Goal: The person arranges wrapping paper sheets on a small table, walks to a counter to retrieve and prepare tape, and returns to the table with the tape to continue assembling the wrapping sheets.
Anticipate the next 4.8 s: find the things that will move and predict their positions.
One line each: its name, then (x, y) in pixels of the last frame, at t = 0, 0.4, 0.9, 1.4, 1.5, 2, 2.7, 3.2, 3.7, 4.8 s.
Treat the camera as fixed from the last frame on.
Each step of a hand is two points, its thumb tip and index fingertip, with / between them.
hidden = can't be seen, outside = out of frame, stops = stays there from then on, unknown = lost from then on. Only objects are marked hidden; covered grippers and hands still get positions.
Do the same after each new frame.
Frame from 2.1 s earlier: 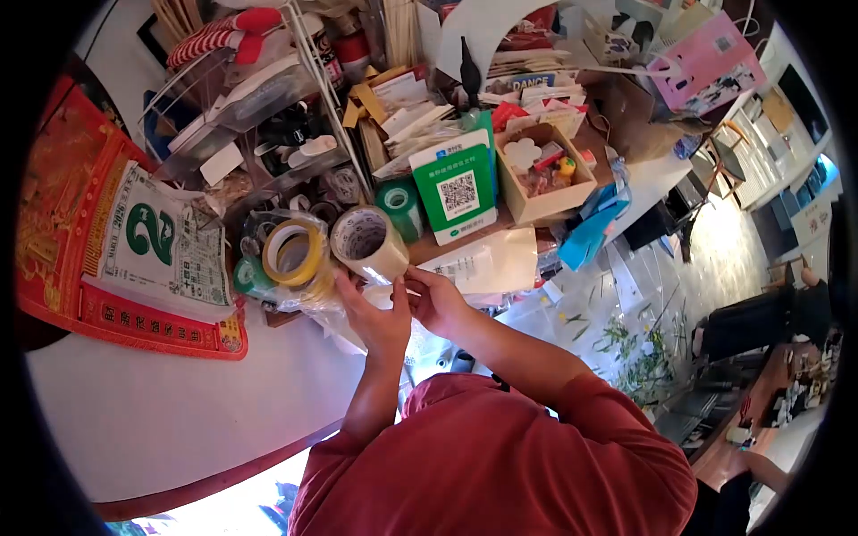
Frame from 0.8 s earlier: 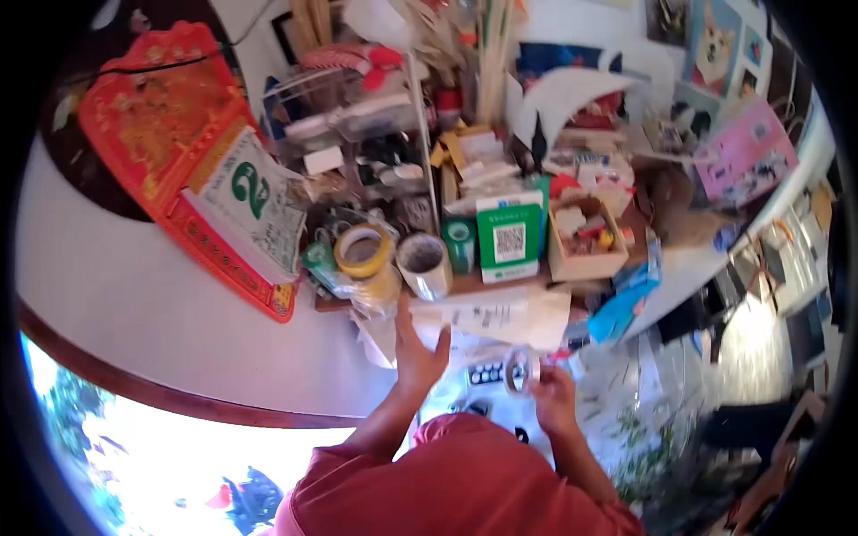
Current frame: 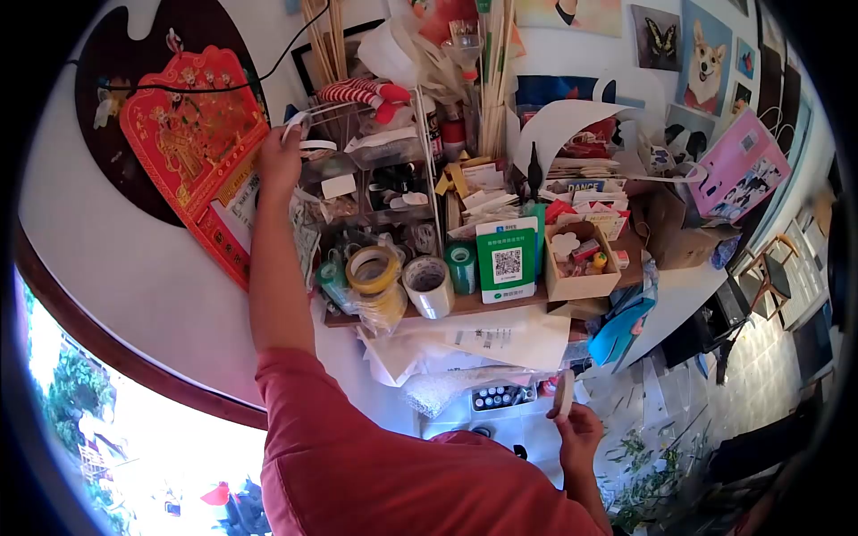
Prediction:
white tape roll: (564, 395) (570, 374) (589, 376) (569, 361) (563, 368) (533, 365) (719, 403) (769, 384) (808, 337) (812, 255)
white tape roll: (294, 127) (309, 119) (309, 113) (558, 356) (554, 364) (525, 362) (719, 397) (769, 378) (807, 333) (811, 254)
left hand: (300, 127)/(299, 135) (313, 131)/(308, 128) (318, 117)/(308, 114) (539, 390)/(552, 377) (536, 394)/(546, 379) (531, 382)/(535, 371) (718, 409)/(717, 404) (769, 391)/(767, 387) (808, 342)/(807, 339) (814, 258)/(812, 257)
right hand: (555, 417)/(559, 408) (566, 398)/(569, 386) (616, 399)/(608, 384) (585, 377)/(577, 363) (570, 379)/(565, 366) (572, 387)/(570, 381) (720, 421)/(720, 418) (768, 402)/(769, 397) (808, 344)/(810, 338) (813, 262)/(812, 262)

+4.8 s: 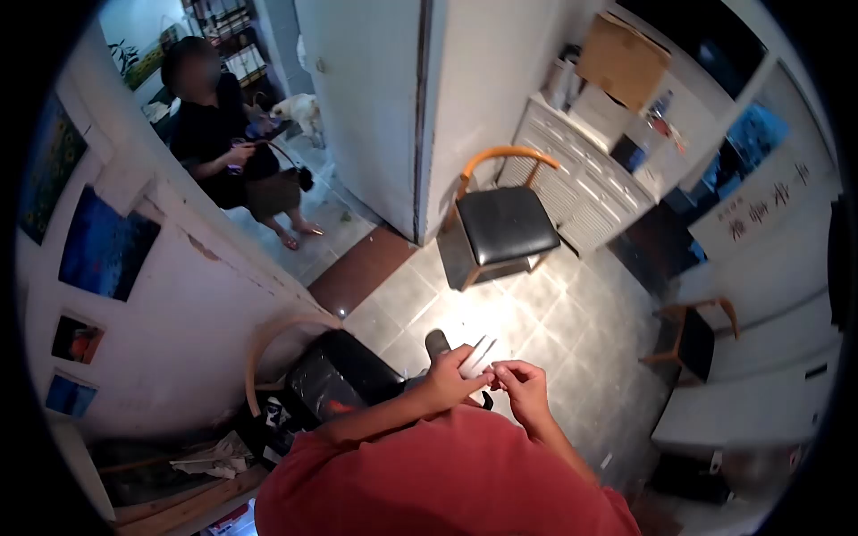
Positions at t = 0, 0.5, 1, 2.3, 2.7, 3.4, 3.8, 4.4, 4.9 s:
white tape roll: (483, 359) (370, 265) (330, 317) (270, 161) (244, 135) (190, 114) (152, 114) (107, 153) (101, 155)
white tape roll: (473, 355) (361, 269) (324, 324) (264, 164) (239, 137) (188, 116) (150, 116) (105, 154) (100, 156)
left hand: (490, 375)/(481, 366) (387, 268)/(371, 272) (341, 311)/(334, 321) (273, 159)/(270, 167) (244, 132)/(245, 137) (191, 112)/(192, 116) (153, 112)/(154, 114) (108, 151)/(109, 152) (101, 154)/(101, 157)
right hand: (496, 370)/(492, 367) (387, 266)/(386, 270) (337, 302)/(336, 301) (354, 176)/(354, 175) (289, 145)/(288, 147) (186, 77)/(183, 79) (145, 68)/(144, 68) (138, 142)/(137, 145) (117, 146)/(117, 148)

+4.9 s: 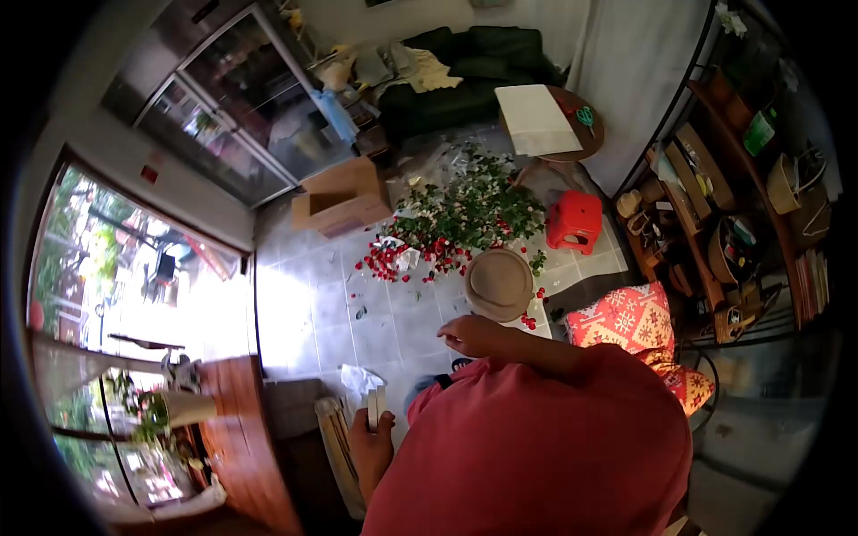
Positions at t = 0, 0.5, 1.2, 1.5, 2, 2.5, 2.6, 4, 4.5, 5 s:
white tape roll: (381, 406) (335, 215) (461, 75) (477, 57) (503, 49) (521, 56) (525, 58) (553, 88) stops
white tape roll: (373, 409) (327, 212) (458, 72) (475, 54) (503, 45) (522, 52) (526, 55) hidden hidden hidden
left hand: (387, 414)/(383, 417) (334, 217)/(331, 218) (448, 76)/(454, 64) (475, 52)/(485, 39) (494, 42)/(513, 48) (513, 50)/(531, 56) (517, 54)/(535, 59) (523, 85)/(534, 86) stops
right hand: (450, 344)/(444, 339) (381, 221)/(384, 221) (459, 77)/(456, 81) (474, 61)/(472, 65) (502, 41)/(503, 49) (496, 97)/(491, 102) (499, 100)/(491, 106) (504, 107)/(504, 114) stops

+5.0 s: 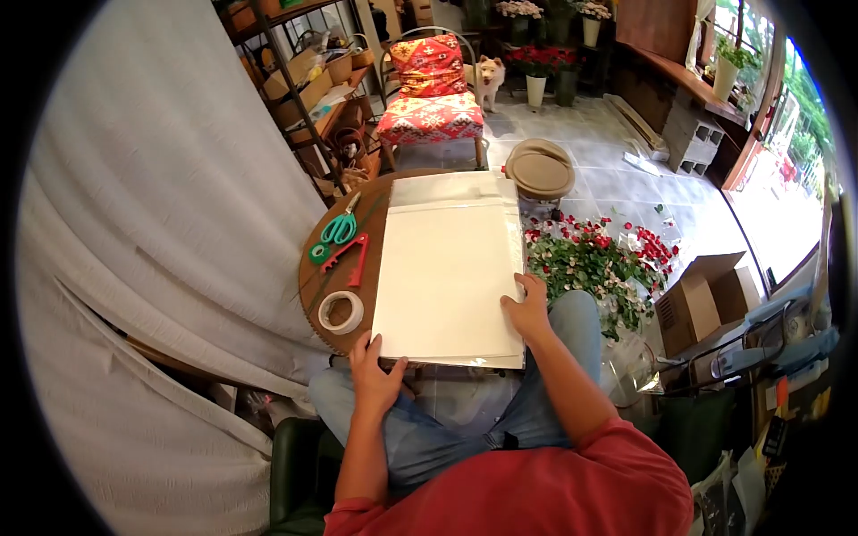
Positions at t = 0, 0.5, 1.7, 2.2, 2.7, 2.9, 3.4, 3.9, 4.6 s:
cream and clear wrapping sheets: (450, 272) (449, 269) (450, 306) (448, 306) (448, 300) stops
bunch of thin floral wires: (330, 273) (330, 273) (330, 273) (341, 250) (343, 247) (343, 246) (342, 249) (341, 243) hidden
left hand: (402, 362)/(380, 338) (360, 341)/(342, 321) (345, 328)/(317, 310) (323, 280)/(313, 269) (323, 278)/(318, 271) (325, 281)/(320, 274) (335, 280)/(326, 274) (336, 258)/(330, 253) (337, 257)/(343, 288)
right hand: (502, 298)/(517, 275) (507, 320)/(512, 318) (489, 346)/(482, 342) (479, 355)/(473, 356) (493, 357)/(478, 374) (513, 360)/(495, 373) (514, 360)/(497, 372) (517, 359)/(499, 371) (460, 309)/(468, 285)

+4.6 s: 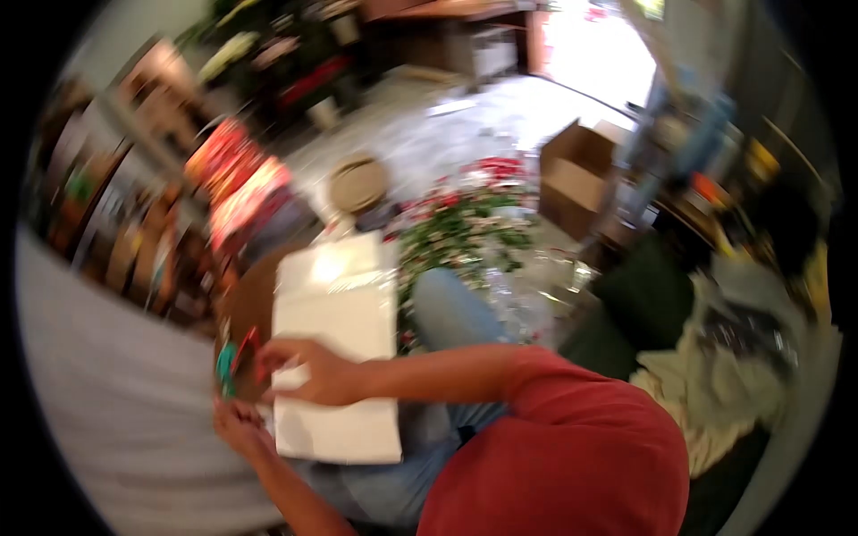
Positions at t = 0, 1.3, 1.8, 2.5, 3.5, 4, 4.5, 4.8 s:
red thorn stripper: (247, 350) (247, 350) (247, 350) (247, 350) (263, 328) (258, 316) (392, 318) (554, 255)
bunch of thin floral wires: hidden (764, 65) (753, 68) (745, 85) hidden hidden (739, 106) (739, 106)
left hand: (226, 368)/(245, 388) (330, 389)/(314, 370) (344, 391)/(327, 374) (354, 388)/(336, 370) (260, 356)/(244, 343) (249, 319)/(245, 316) (359, 324)/(361, 322) (418, 334)/(416, 309)
right hand: (313, 360)/(310, 337) (755, 66)/(743, 80) (747, 77)/(738, 92) (723, 93)/(739, 100) (416, 321)/(415, 299) (477, 307)/(478, 292) (412, 345)/(411, 312) (575, 282)/(570, 278)

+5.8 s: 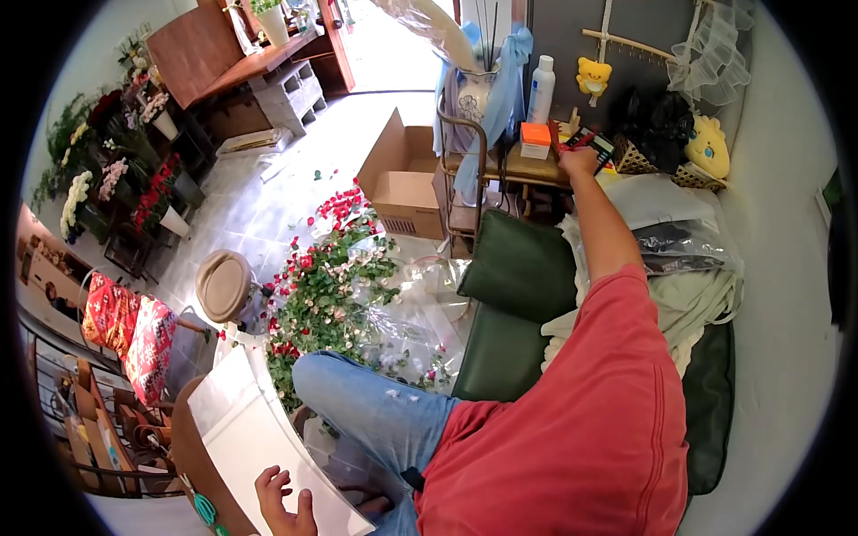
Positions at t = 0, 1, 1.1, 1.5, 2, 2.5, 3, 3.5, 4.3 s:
cream and clear wrapping sheets: (263, 446) (275, 470) (273, 471) (265, 453) stops
teal-handled scissors: (202, 505) (202, 505) (202, 505) (196, 497) (194, 473) (362, 402) (518, 183) (511, 166) (502, 143)
left hand: (302, 493)/(286, 476) outside outside (205, 498)/(188, 506) (206, 474)/(195, 471) (361, 460)/(317, 423) (379, 492)/(360, 464) (380, 496)/(360, 466) (388, 501)/(369, 474)
right hand: (562, 154)/(568, 154) (279, 390)/(270, 380) (266, 424)/(257, 415) (317, 434)/(309, 426) (299, 419)/(295, 409) (355, 396)/(341, 390) (504, 193)/(503, 181) (498, 146)/(507, 145) (495, 159)/(523, 146)

